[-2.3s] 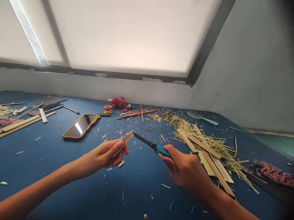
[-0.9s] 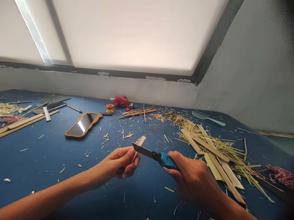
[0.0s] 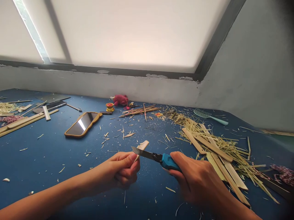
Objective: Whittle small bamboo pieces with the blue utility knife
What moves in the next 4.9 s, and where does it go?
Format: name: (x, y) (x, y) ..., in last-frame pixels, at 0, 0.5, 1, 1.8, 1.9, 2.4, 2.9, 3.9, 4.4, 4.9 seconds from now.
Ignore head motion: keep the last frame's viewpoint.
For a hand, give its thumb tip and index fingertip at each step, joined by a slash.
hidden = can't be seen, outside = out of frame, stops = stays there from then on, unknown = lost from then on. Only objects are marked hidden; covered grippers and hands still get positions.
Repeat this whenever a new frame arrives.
blue utility knife: (167, 161) (164, 166) (200, 136) (182, 174) (181, 174) (178, 180) (181, 184) (190, 178) (233, 148) (185, 194)
small bamboo piece: (141, 149) (137, 157) (142, 156) (150, 154) (152, 154) (158, 164) (156, 175) (151, 178) (156, 186) (161, 195)
left hand: (139, 153)/(131, 170) (134, 162)/(126, 171) unknown
right hand: (169, 169)/(172, 167) (166, 176)/(169, 171) (206, 144)/(207, 142) (185, 185)/(185, 179) (184, 184)/(183, 179) (183, 195)/(186, 196) (187, 194)/(187, 189) (195, 192)/(191, 176) (238, 160)/(232, 154) (180, 177)/(177, 186)

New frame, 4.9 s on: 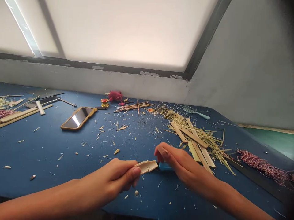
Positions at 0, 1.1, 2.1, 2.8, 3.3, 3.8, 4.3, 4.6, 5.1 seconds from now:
blue utility knife: (164, 166) (164, 166) (164, 166) (167, 156) (158, 138) (162, 137) (159, 142) stops
small bamboo piece: (145, 167) (142, 165) (136, 148) (133, 133) (135, 133) (135, 134) (135, 137) stops
left hand: (143, 170)/(137, 188) (140, 165)/(137, 180) (129, 152)/(133, 145) (138, 138)/(134, 140) (140, 136)/(137, 141) (141, 139)/(137, 144) (141, 141)/(135, 148) (142, 143)/(134, 150) (141, 144)/(134, 150)
right hand: (160, 154)/(159, 163) (145, 159)/(147, 176) (166, 126)/(164, 132) (174, 160)/(171, 153) (155, 143)/(162, 140) (161, 142)/(164, 141) (158, 147)/(161, 145) stops

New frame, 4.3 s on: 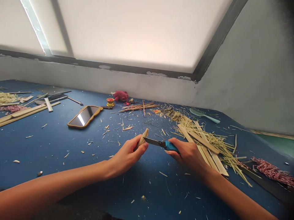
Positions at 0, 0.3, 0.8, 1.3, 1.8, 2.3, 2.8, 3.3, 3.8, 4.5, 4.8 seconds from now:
blue utility knife: (168, 145) (169, 146) (168, 147) (164, 146) (162, 147) (159, 145) (164, 137) (181, 129) (172, 135) stops
small bamboo piece: (143, 138) (143, 140) (143, 140) (143, 136) (142, 138) (141, 139) (142, 136) (128, 129) (147, 132) stops
left hand: (149, 143)/(142, 150) (150, 146)/(141, 152) (150, 146)/(141, 152) (148, 143)/(143, 155) (146, 143)/(139, 153) (145, 145)/(140, 156) (144, 143)/(130, 148) (134, 132)/(131, 144) (150, 134)/(152, 144) (147, 136)/(142, 148) (147, 134)/(141, 143)
right hand: (166, 150)/(169, 148) (167, 150)/(169, 148) (166, 151)/(169, 149) (162, 152)/(169, 152) (161, 153)/(167, 154) (157, 151)/(166, 151) (167, 140)/(175, 141) (179, 134)/(183, 133) (167, 142)/(173, 141) (165, 146)/(174, 144) (167, 143)/(176, 141)

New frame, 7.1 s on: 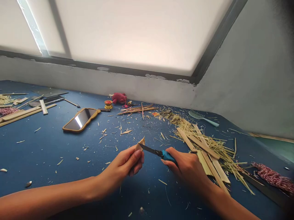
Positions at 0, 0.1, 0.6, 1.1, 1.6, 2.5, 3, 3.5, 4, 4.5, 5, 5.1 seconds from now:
blue utility knife: (165, 155) (165, 156) (165, 158) (169, 154) (175, 140) (216, 118) (168, 150) (171, 150) (215, 133) (167, 123) (162, 136) (158, 134)
small bamboo piece: (140, 145) (140, 146) (142, 148) (145, 147) (144, 137) (131, 131) (136, 141) (145, 152) (131, 130) (138, 121) (137, 125) (138, 119)
left hand: (142, 150)/(142, 165) (141, 150)/(142, 164) (141, 156)/(139, 170) (144, 152)/(137, 165) (142, 143)/(136, 147) (136, 136)/(132, 142) (139, 144)/(138, 155) (149, 153)/(142, 165) (132, 134)/(128, 145) (141, 124)/(139, 132) (139, 125)/(138, 133) (139, 126)/(139, 133)
right hand: (164, 161)/(167, 160) (164, 161)/(168, 160) (163, 166)/(167, 162) (167, 160)/(177, 159) (172, 147)/(181, 146) (218, 124)/(211, 126) (166, 157)/(172, 155) (165, 159)/(174, 156) (212, 136)/(213, 138) (165, 127)/(167, 130) (159, 135)/(161, 138) (156, 137)/(158, 141)

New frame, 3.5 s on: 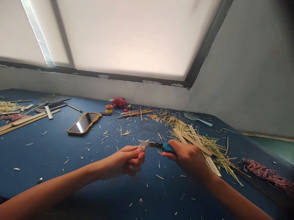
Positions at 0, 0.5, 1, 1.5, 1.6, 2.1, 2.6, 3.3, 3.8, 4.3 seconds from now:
blue utility knife: (166, 147) (202, 131) (162, 123) (158, 135) (154, 133) (151, 138) (155, 135) (153, 129) (158, 131) (157, 133)
small bamboo piece: (142, 147) (130, 128) (137, 122) (136, 126) (136, 121) (142, 132) (136, 123) (133, 122) (136, 123) (138, 125)
left hand: (145, 148)/(140, 158) (131, 132)/(127, 141) (139, 125)/(138, 132) (137, 126)/(137, 133) (137, 126)/(137, 133) (140, 137)/(141, 140) (137, 125)/(138, 132) (135, 122)/(135, 131) (137, 125)/(138, 130) (139, 125)/(139, 133)
right hand: (160, 154)/(169, 152) (199, 133)/(202, 135) (160, 126)/(162, 130) (155, 134)/(157, 138) (152, 136)/(155, 140) (152, 139)/(152, 142) (153, 139)/(153, 134) (153, 135)/(156, 134) (158, 136)/(158, 135) (156, 137)/(157, 137)

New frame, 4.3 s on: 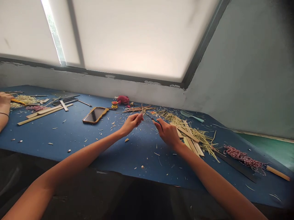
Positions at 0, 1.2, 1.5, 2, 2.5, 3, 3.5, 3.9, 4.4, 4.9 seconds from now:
small bamboo piece: (142, 114) (144, 116) (143, 116) (141, 114) (139, 112) (141, 112) (141, 115) (145, 116) (135, 106) (139, 113)
left hand: (143, 113)/(143, 121) (144, 117)/(146, 124) (145, 119)/(142, 123) (143, 117)/(139, 121) (141, 115)/(136, 117) (141, 114)/(138, 117) (143, 118)/(137, 119) (145, 119)/(141, 120) (135, 106)/(137, 114) (140, 113)/(141, 118)

